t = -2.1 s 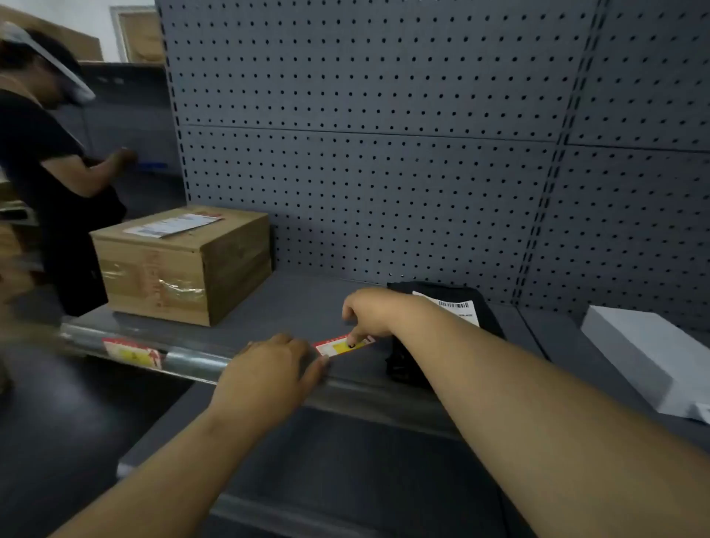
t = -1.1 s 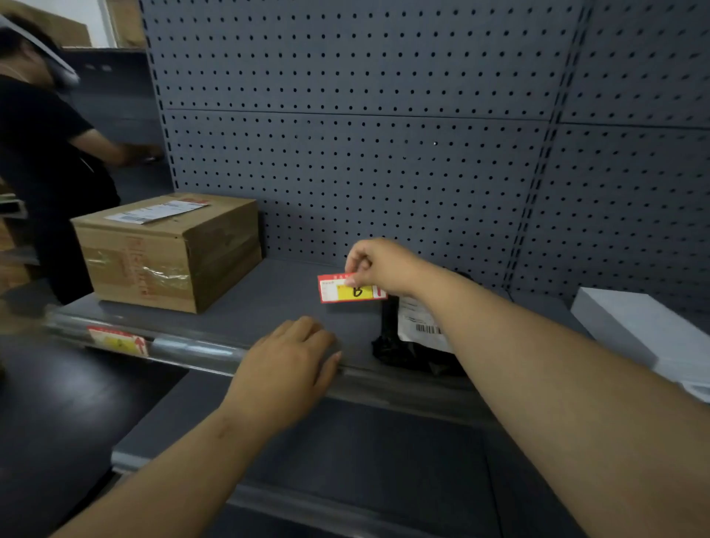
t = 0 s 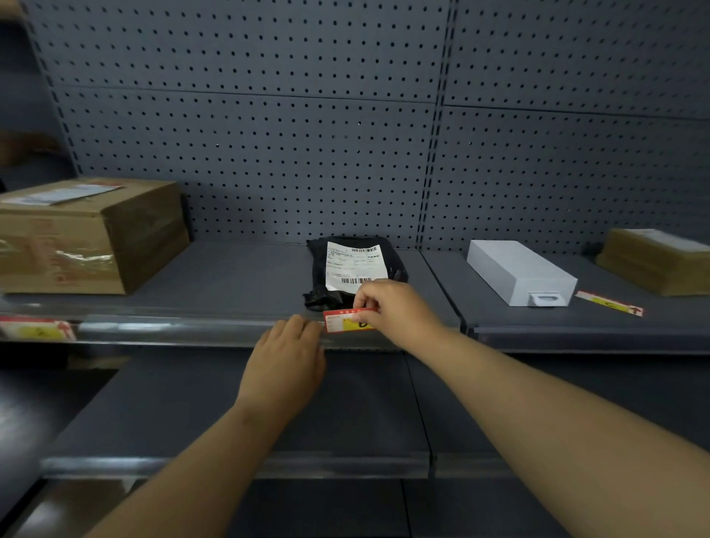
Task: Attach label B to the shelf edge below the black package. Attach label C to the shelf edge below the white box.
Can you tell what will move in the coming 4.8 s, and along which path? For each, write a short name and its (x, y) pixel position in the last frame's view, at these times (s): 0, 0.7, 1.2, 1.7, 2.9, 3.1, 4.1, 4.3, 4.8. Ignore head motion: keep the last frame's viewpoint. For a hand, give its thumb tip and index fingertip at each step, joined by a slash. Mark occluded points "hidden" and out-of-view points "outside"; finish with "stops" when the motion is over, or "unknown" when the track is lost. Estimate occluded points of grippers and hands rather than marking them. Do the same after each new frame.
red and yellow label C: (609, 303) (609, 303) (609, 303) (609, 303) (609, 303) (613, 301) (621, 261) (595, 276) (569, 320)
left hand: (319, 345)/(318, 332) (303, 388)/(320, 346) (303, 390)/(319, 347) (303, 393)/(319, 348) (588, 316)/(569, 302) (590, 329)/(574, 316) (543, 359)/(543, 348) (549, 344)/(536, 334) (553, 347)/(544, 336)
right hand: (352, 318)/(355, 314) (354, 321)/(358, 313) (358, 321)/(363, 314) (367, 317)/(368, 310) (624, 290)/(628, 279) (622, 309)/(662, 314) (631, 270)/(630, 264) (615, 284)/(603, 279) (583, 317)/(572, 310)

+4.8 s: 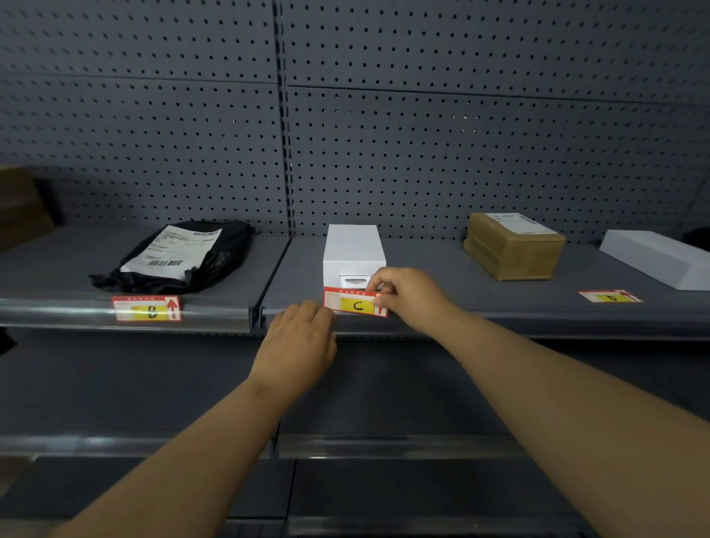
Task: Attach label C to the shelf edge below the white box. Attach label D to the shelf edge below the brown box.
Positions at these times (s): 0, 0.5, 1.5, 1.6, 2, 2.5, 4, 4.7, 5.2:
red and yellow label C: (355, 302) (353, 310) (355, 312) (355, 312) (367, 312) stops
red and yellow label D: (609, 296) (609, 296) (609, 296) (609, 296) (609, 296) (609, 296) (610, 291) (581, 283) (559, 313)
left hand: (331, 328)/(331, 317) (330, 333)/(333, 313) (329, 339)/(332, 314) (330, 338)/(333, 313) (359, 343)/(355, 328) (557, 316)/(544, 301) (549, 333)/(536, 314) (549, 332)/(535, 317) (552, 341)/(539, 321)
right hand: (374, 299)/(366, 293) (370, 302)/(367, 296) (375, 300)/(367, 292) (375, 301)/(368, 291) (417, 282)/(413, 263) (617, 275)/(612, 255) (619, 303)/(637, 307) (596, 279)/(587, 277) (573, 306)/(568, 301)

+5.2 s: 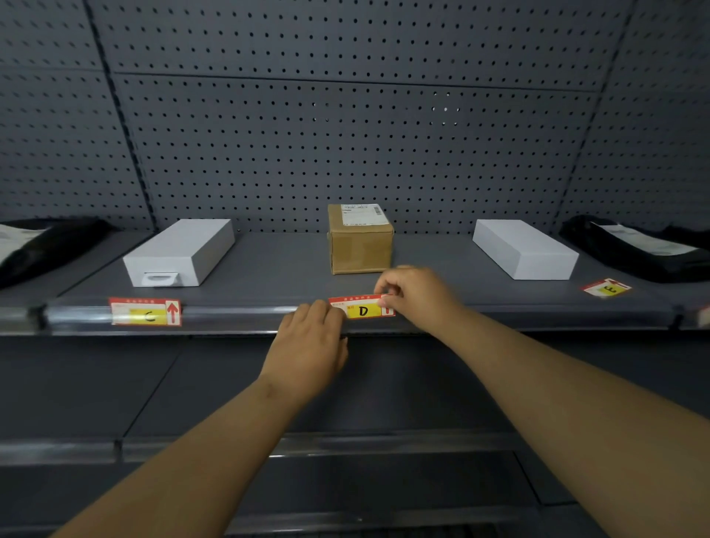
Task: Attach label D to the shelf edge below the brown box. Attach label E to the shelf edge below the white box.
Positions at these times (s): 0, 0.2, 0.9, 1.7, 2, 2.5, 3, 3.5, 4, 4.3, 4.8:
red and yellow label E: (607, 288) (607, 288) (607, 288) (607, 288) (607, 288) (608, 289) (597, 289) (613, 286) (620, 278) (612, 286) (590, 305)
left hand: (344, 336)/(339, 316) (341, 337)/(341, 312) (339, 342)/(341, 313) (354, 330)/(352, 309) (457, 316)/(446, 299) (585, 313)/(567, 293) (591, 313)/(569, 294) (567, 313)/(550, 305) (557, 317)/(541, 302) (556, 320)/(536, 307) (556, 326)/(541, 309)
right hand: (378, 299)/(375, 295) (378, 299)/(378, 294) (378, 298)/(377, 293) (403, 284)/(405, 271) (497, 268)/(501, 255) (629, 287)/(626, 268) (607, 296)/(592, 280) (606, 287)/(604, 278) (605, 273)/(609, 268) (597, 282)/(601, 277) (575, 300)/(584, 298)

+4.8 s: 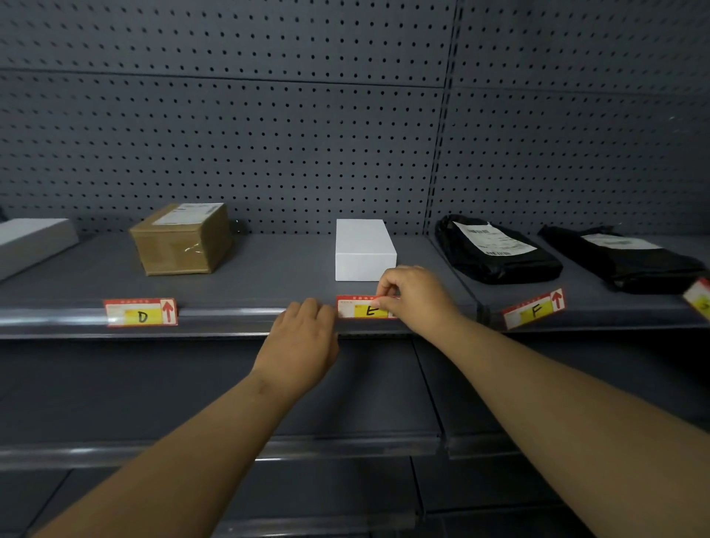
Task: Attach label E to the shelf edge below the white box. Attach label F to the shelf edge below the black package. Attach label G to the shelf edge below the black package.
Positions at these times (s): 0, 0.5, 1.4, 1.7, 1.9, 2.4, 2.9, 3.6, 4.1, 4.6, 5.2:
red and yellow label G: (699, 298) (699, 298) (699, 298) (699, 298) (699, 298) (699, 298) (699, 298) (699, 299) (700, 300) (680, 310) (681, 312)
left hand: (335, 330)/(332, 311) (331, 332)/(334, 310) (383, 334)/(380, 323) (444, 334)/(439, 320) (468, 344)/(467, 326) (490, 343)/(502, 312) (476, 354)/(495, 324) (519, 341)/(524, 320) (604, 301)/(593, 286) (669, 298)/(658, 286) (672, 315)/(684, 289)
right hand: (370, 302)/(378, 300) (373, 301)/(378, 297) (491, 288)/(492, 273) (547, 309)/(534, 295) (547, 296)/(539, 295) (546, 299)/(548, 295) (542, 300)/(540, 296) (642, 257)/(639, 253) outside/(703, 286) (684, 299)/(673, 283) outside

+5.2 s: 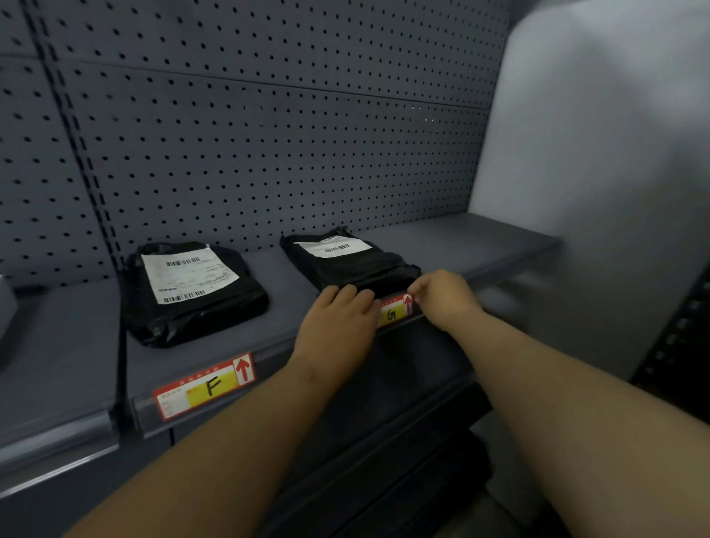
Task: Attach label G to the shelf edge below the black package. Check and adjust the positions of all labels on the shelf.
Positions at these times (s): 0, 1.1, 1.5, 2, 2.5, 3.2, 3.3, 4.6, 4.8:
left hand: (371, 327)/(378, 295) (192, 344)/(174, 328) outside unknown
right hand: (422, 297)/(409, 300) (301, 297)/(299, 282) outside unknown

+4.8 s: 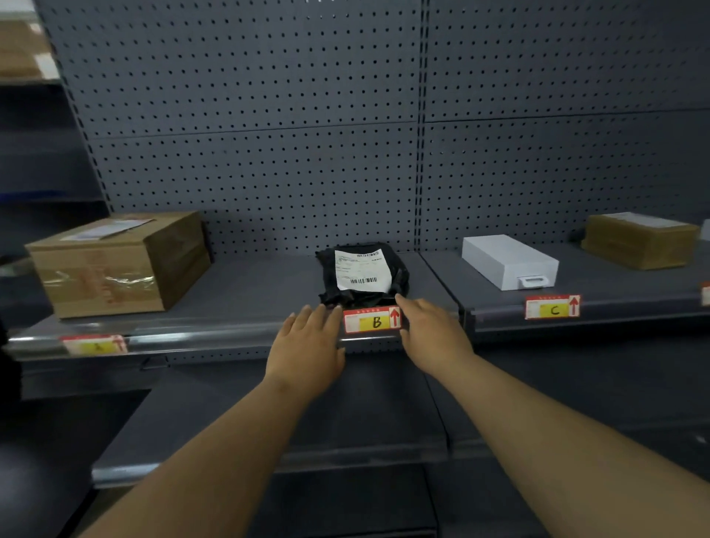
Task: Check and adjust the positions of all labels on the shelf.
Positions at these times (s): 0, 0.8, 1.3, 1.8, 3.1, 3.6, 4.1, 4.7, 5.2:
red and yellow label B: (372, 319) (370, 324) (372, 326) (371, 326) (404, 322) (404, 322) (404, 322) hidden hidden
left hand: (344, 341)/(338, 296) (345, 338)/(339, 307) (343, 337)/(341, 307) (344, 335)/(341, 307) (540, 321)/(529, 305) (541, 321)/(530, 300) (547, 317)/(536, 297) outside/(702, 269) outside/(707, 285)
right hand: (404, 329)/(396, 290) (407, 331)/(392, 297) (405, 333)/(390, 301) (408, 334)/(390, 302) (598, 320)/(571, 285) (597, 322)/(568, 292) (607, 317)/(582, 283) outside outside

